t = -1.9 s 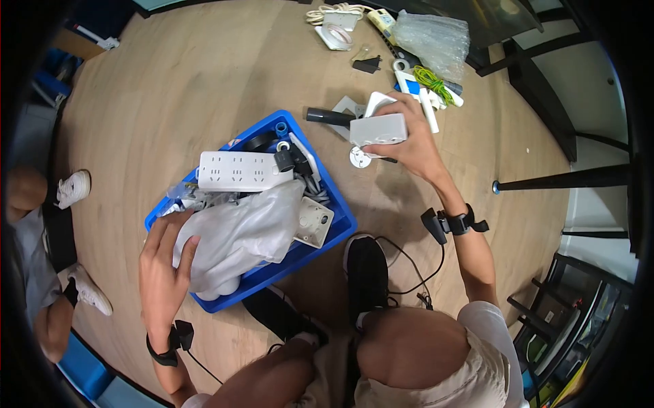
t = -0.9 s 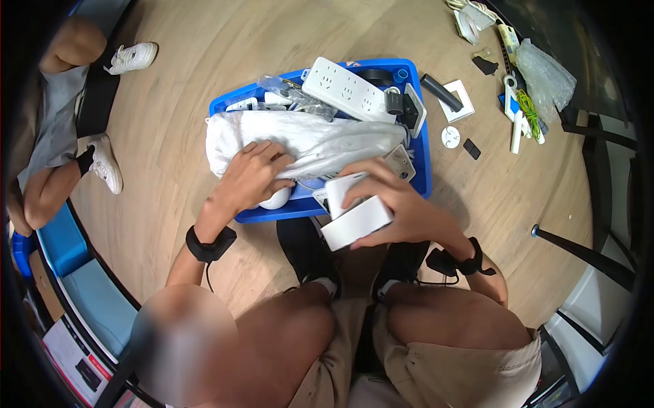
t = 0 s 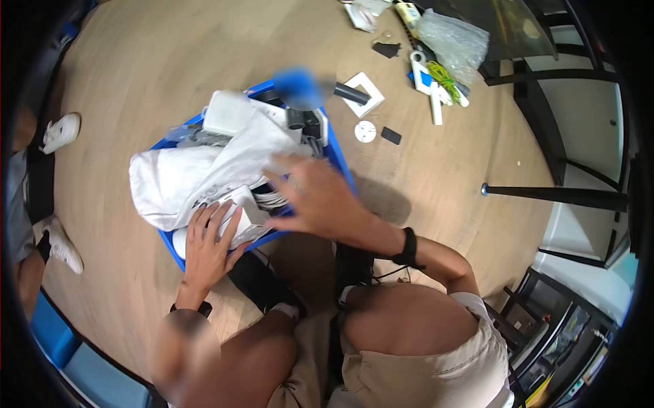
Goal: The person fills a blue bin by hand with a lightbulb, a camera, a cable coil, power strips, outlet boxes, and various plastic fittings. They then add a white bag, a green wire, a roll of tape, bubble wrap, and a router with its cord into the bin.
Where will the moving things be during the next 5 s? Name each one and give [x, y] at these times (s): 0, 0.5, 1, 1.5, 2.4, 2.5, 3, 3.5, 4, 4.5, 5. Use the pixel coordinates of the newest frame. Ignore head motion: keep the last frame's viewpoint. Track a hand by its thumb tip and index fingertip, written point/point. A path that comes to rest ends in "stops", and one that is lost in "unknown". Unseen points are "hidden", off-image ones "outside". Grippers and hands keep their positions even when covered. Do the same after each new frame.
small round white disc: [365, 132] [365, 131] [367, 132] [323, 157] [323, 157] [323, 157] [323, 157] [323, 157] hidden hidden hidden
small black rectangular piece: [391, 136] [391, 136] [391, 136] [391, 136] [333, 181] hidden hidden hidden hidden hidden hidden
beige open junction box: [313, 184] [313, 184] [313, 184] [314, 185] [289, 206] [289, 204] [287, 205] [287, 205] [292, 210] [296, 215] [289, 212]
dark gray pipe with white square frame: [356, 94] [356, 94] [356, 94] [356, 94] [356, 94] [356, 94] [346, 93] [361, 126] [312, 181] [298, 171] [315, 174]
left hand: [244, 243]/[240, 210] [241, 251]/[259, 228] [248, 266]/[252, 229] [296, 224]/[307, 200] [271, 238]/[282, 223] [272, 242]/[288, 228] [247, 234]/[269, 214] [248, 232]/[269, 209] [296, 209]/[311, 185] [301, 208]/[308, 184] [311, 219]/[327, 185]
right hand: [271, 220]/[269, 173] [351, 145]/[375, 120] [362, 144]/[374, 124] [347, 157]/[345, 150] [333, 189]/[337, 167] [336, 183]/[347, 162] [345, 114]/[353, 83] [355, 152]/[359, 124] [315, 213]/[309, 163] [313, 211]/[306, 164] [317, 196]/[326, 145]

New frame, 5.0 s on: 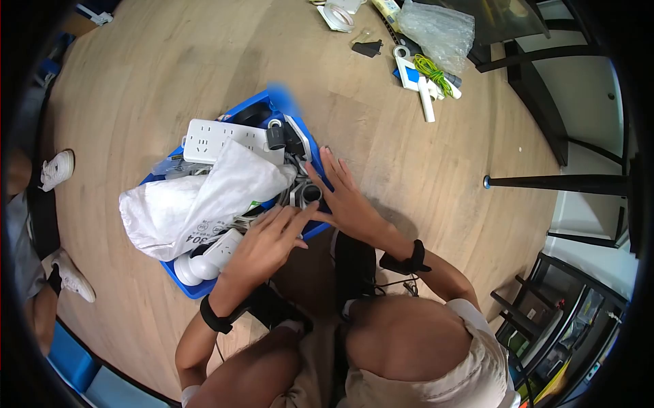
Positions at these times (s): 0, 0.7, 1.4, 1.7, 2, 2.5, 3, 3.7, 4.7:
black plastic plate: [367, 48] [367, 48] [364, 55] [346, 68] [285, 98] [256, 127] stops
green and yellow wire coil: [432, 74] [432, 74] [432, 74] [432, 74] [432, 74] [432, 74] [432, 74] [425, 73] [378, 81]
left hand: [302, 243]/[313, 207] [274, 260]/[250, 205] [185, 257]/[159, 224] [182, 258]/[158, 223] [184, 267]/[158, 231] [177, 272]/[150, 238] [182, 261]/[155, 224] [187, 256]/[158, 218] [181, 260]/[152, 225]
right hand: [308, 216]/[309, 163] [365, 92]/[380, 56] [370, 63]/[362, 38] [347, 80]/[349, 55] [282, 117]/[282, 93] [273, 121]/[266, 98] [406, 93]/[439, 65] [393, 90]/[414, 69] [418, 79]/[403, 73]

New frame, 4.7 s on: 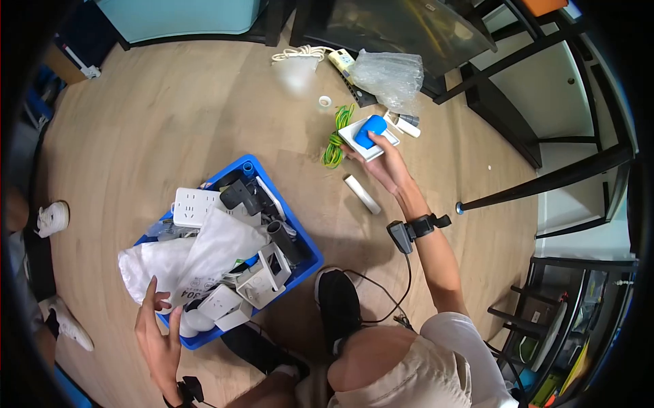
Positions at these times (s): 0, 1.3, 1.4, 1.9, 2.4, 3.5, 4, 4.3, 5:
white square frame with blue fitting: [369, 135] [243, 229] [247, 224] [212, 281] [215, 276] [218, 260] [218, 260] [218, 260] hidden
green and yellow wire coil: [336, 138] [215, 205] [217, 209] [236, 211] stops
white plastic pipe: [362, 194] hidden hidden hidden hidden [303, 242] [280, 257] stops
bunch of white and gray fittings with plate: [404, 123] [404, 123] [404, 123] [404, 123] [404, 123] [404, 123] [404, 123] [404, 123] [390, 125]
left hand: [178, 310]/[151, 280] [182, 313]/[159, 285] [181, 314]/[159, 284] [187, 316]/[167, 288] [222, 303]/[208, 281] [194, 296]/[177, 270] [185, 294]/[169, 268] [206, 228]/[199, 199] [338, 163]/[347, 141]
right hand: [369, 131]/[357, 127] [244, 255]/[233, 217] [243, 253]/[234, 212] [237, 285]/[208, 264] [238, 305]/[205, 251] [302, 253]/[301, 217] [340, 190]/[358, 163] [393, 148]/[417, 109] [377, 130]/[391, 120]

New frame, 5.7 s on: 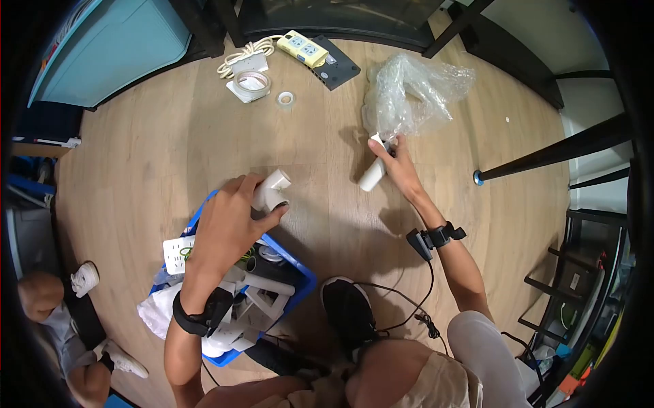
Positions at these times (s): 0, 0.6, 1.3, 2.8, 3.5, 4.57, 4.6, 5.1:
white tee pipe fitting: [271, 192] [239, 244] [232, 253] hidden [191, 346] stops
bunch of white and gray fittings with plate: [377, 163] [377, 188] [377, 209] [191, 336] [191, 335] hidden hidden hidden
bubble wrap sheet: [411, 94] [404, 122] stops
left hand: [279, 214]/[259, 186] [251, 265]/[230, 236] [243, 275]/[223, 245] [193, 348]/[183, 339] [200, 355]/[175, 353] [200, 342]/[186, 342] [201, 343]/[186, 342] [186, 352]/[174, 347]
right hand: [371, 142]/[387, 134] [382, 171]/[405, 167] [363, 218]/[395, 184] [202, 359]/[168, 327] [201, 339]/[178, 336] [207, 345]/[197, 344] [207, 346]/[197, 345] [215, 345]/[204, 340]

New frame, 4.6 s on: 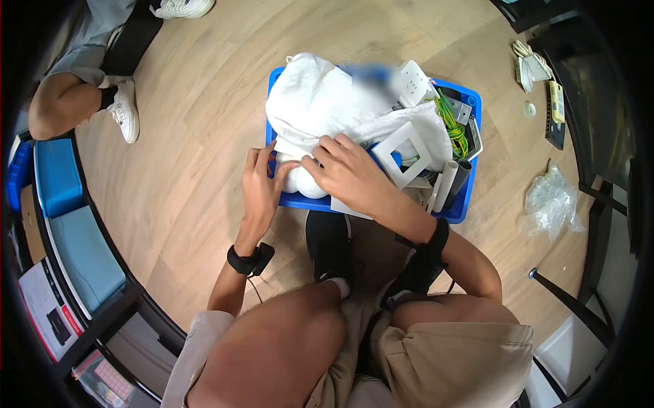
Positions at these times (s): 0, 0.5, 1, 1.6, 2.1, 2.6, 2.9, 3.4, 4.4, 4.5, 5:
large tape roll with white switch panel: [527, 71] [527, 71] [527, 71] [527, 71] [527, 71] [525, 71] [513, 74] [526, 102] [365, 180] [361, 179] [372, 128]
white wall socket plate: [522, 75] [522, 75] [522, 75] [522, 75] [522, 75] [520, 74] [512, 72] [526, 70] [335, 155] [327, 160] [318, 184]
left hand: [294, 164]/[274, 147] [273, 157]/[261, 138] [251, 147]/[242, 124] [388, 92]/[387, 53] [394, 118]/[389, 82] [365, 117]/[351, 85] [368, 119]/[354, 87] [383, 126]/[380, 91] [321, 148]/[323, 135] [314, 152]/[317, 139] [300, 178]/[292, 165]
right hand: [324, 175]/[316, 164] [324, 182]/[318, 166] [503, 142]/[517, 118] [532, 180]/[562, 194] [540, 117]/[567, 118] [516, 83]/[537, 55] [503, 88]/[523, 63] [549, 94]/[529, 79] [377, 195]/[347, 151] [374, 189]/[339, 151] [365, 169]/[364, 109]

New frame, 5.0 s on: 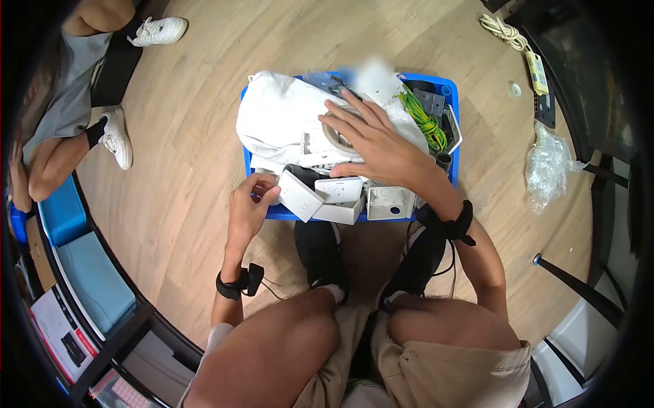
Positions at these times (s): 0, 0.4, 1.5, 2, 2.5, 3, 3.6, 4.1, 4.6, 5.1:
bubble wrap sheet: [549, 166] [549, 166] [549, 166] [545, 159] [539, 137] [382, 123] [327, 142] [320, 127] stops
white wall socket plate: [298, 195] [296, 199] [282, 199] [282, 199] [282, 199] hidden hidden hidden hidden hidden
left hand: [279, 191]/[271, 179] [307, 213]/[281, 180] [272, 207]/[237, 174] [263, 177]/[240, 145] [292, 168]/[278, 132] [356, 158]/[337, 115] [261, 157]/[269, 150] [276, 161]/[256, 145] [235, 167]/[220, 149] [216, 140]/[197, 129]
right hand: [334, 177]/[326, 117] [382, 171]/[391, 105] [530, 144]/[546, 129] [521, 169]/[557, 159] [522, 170]/[555, 147] [418, 188]/[422, 128] [428, 168]/[439, 114] [469, 133]/[475, 103] [532, 113]/[548, 105] [542, 88]/[542, 84]

